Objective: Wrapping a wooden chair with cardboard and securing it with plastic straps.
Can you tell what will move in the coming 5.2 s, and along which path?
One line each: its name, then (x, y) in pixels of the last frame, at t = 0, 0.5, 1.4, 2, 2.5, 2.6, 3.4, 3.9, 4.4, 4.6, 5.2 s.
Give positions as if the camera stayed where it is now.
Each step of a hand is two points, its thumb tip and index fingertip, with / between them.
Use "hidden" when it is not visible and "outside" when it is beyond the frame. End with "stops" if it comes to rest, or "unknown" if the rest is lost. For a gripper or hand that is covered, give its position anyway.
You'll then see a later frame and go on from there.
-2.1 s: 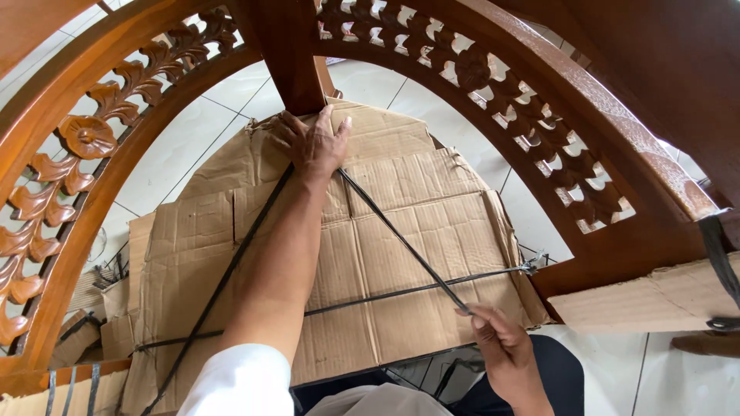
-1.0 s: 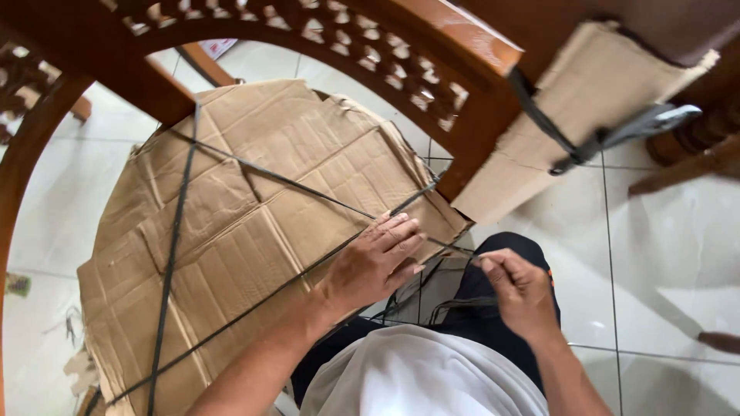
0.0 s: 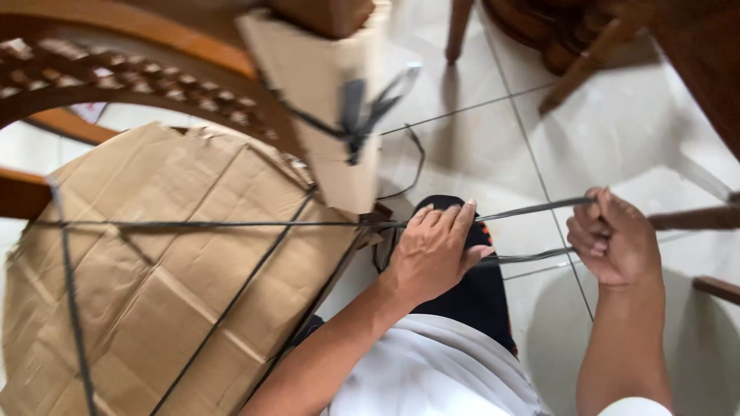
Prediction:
long black plastic strap: (491, 216) (526, 233) (499, 228) (410, 232) (425, 223) (429, 223) (380, 138) (328, 188) (300, 259) (268, 280) (249, 318)
left hand: (489, 249)/(469, 202) (529, 238)/(509, 255) (496, 244)/(479, 226) (413, 277)/(416, 259) (373, 213)/(367, 196) (370, 204)/(367, 191) (347, 137)/(346, 148) (233, 196)/(232, 215) (144, 306)/(148, 332) (93, 363)/(102, 387) (73, 385)/(93, 397)
right hand: (603, 195)/(594, 215) (646, 164)/(634, 181) (534, 194)/(520, 212) (458, 140)/(458, 164) (448, 144)/(448, 158) (449, 146)/(449, 159) (470, 171)/(467, 170) (472, 167)/(466, 159) (481, 179)/(477, 165) (479, 203)/(476, 199) (249, 319)/(236, 286)

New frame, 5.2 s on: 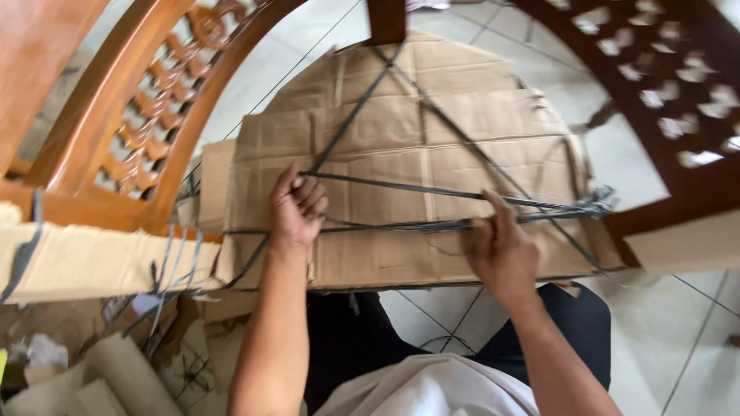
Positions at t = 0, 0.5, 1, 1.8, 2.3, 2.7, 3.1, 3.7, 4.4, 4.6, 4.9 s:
long black plastic strap: (434, 224) (398, 236) (365, 203) (403, 205) (376, 213) (376, 212) (376, 207) (361, 203) (360, 203) (386, 208) (375, 214)
left hand: (290, 167)/(290, 188) (259, 193)/(265, 216) (166, 136)/(177, 135) (186, 166)/(195, 159) (190, 171)/(199, 161) (191, 171)/(202, 160) (189, 166)/(205, 168) (201, 164)/(225, 174) (194, 175)/(201, 188) (178, 184)/(188, 201) (165, 188)/(176, 194)
right hand: (477, 220)/(484, 190) (460, 217)/(465, 189) (386, 188)/(383, 184) (279, 192)/(261, 160) (269, 175)/(263, 174) (277, 206)/(264, 165) (288, 177)/(287, 178) (255, 181)/(258, 175) (261, 182)/(265, 177) (284, 179)/(280, 175) (264, 213)/(262, 197)

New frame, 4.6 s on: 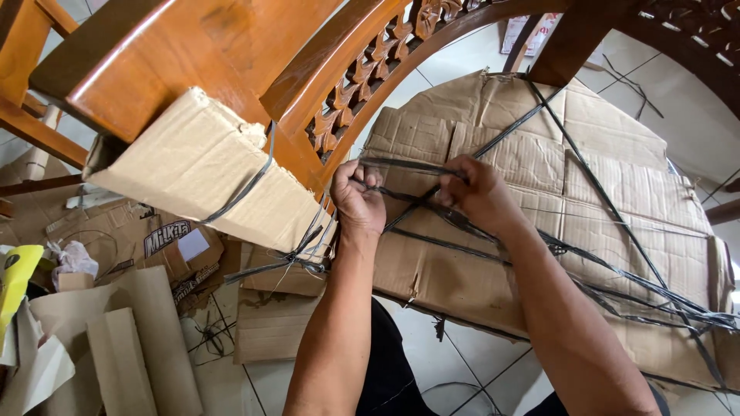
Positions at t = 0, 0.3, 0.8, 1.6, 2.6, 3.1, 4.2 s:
long black plastic strap: (549, 243) (541, 245) (532, 255) (523, 269) (513, 279) (535, 289) (548, 286)
left hand: (351, 156)/(353, 174) (338, 156)/(347, 164) (332, 154)/(343, 152) (364, 170)/(376, 179) (379, 377)/(388, 368) (377, 381)/(383, 382) (427, 202)/(412, 183)
right hand: (443, 184)/(437, 179) (423, 208)/(423, 193) (431, 229)/(437, 226) (442, 228)/(438, 231) (431, 239)/(425, 242) (441, 223)/(427, 231) (433, 218)/(425, 222)

